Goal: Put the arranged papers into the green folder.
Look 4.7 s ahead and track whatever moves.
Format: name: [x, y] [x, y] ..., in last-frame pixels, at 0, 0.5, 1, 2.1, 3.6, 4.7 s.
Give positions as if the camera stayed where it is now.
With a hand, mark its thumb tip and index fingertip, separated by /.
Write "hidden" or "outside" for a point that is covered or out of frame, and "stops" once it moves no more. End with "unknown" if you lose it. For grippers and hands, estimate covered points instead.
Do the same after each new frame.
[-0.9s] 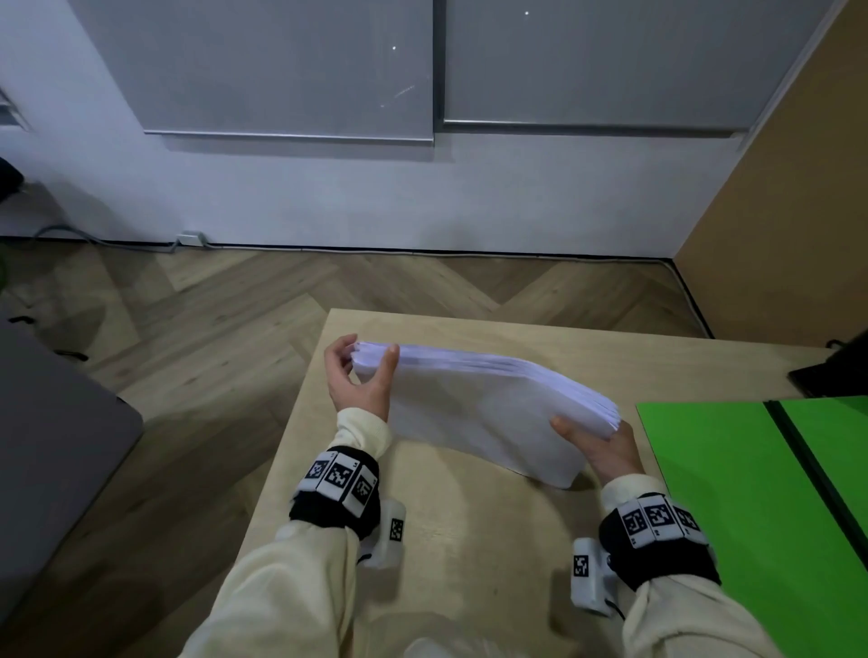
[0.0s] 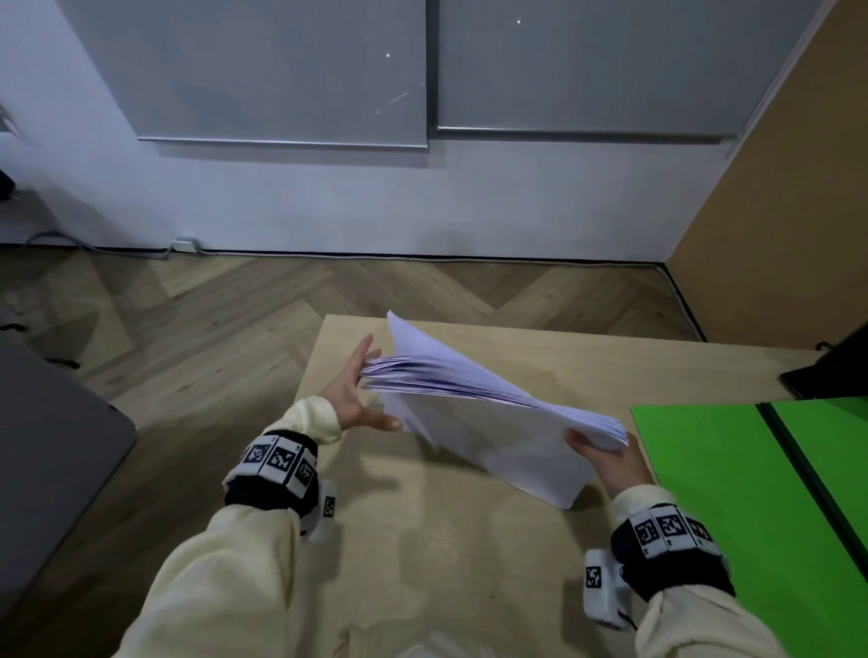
stack of white papers: [495, 423] [496, 387] [494, 419] [489, 384] [491, 394] [497, 390]
left hand: [403, 429]/[372, 340] [391, 394]/[383, 370] [413, 428]/[396, 399] [421, 363]/[419, 351] [453, 341]/[456, 324] [429, 326]/[453, 336]
right hand: [563, 433]/[572, 426] [582, 404]/[594, 387] [555, 423]/[569, 414] [583, 361]/[573, 338] [541, 357]/[542, 361] [551, 353]/[556, 351]

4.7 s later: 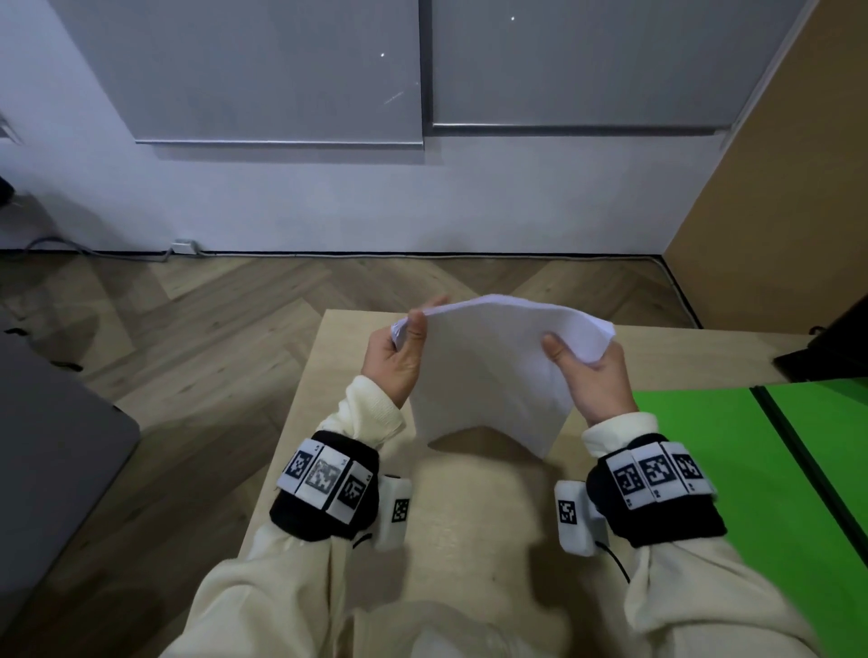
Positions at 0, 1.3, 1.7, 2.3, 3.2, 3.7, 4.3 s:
stack of white papers: [492, 372] [492, 453] [647, 481] [843, 523] [687, 472] [648, 479] [743, 495]
green folder with black spine: [810, 468] [810, 468] [810, 468] outside [733, 492] [711, 488] outside
left hand: [424, 308]/[449, 321] [453, 419]/[438, 414] [561, 483]/[570, 471] [701, 491]/[655, 480] [529, 408]/[506, 394] [511, 414]/[499, 399] [679, 445]/[654, 410]
right hand: [544, 335]/[549, 334] [534, 455]/[539, 449] [704, 477]/[734, 481] outside [743, 470]/[764, 468] [704, 484]/[713, 476] [702, 404]/[658, 408]

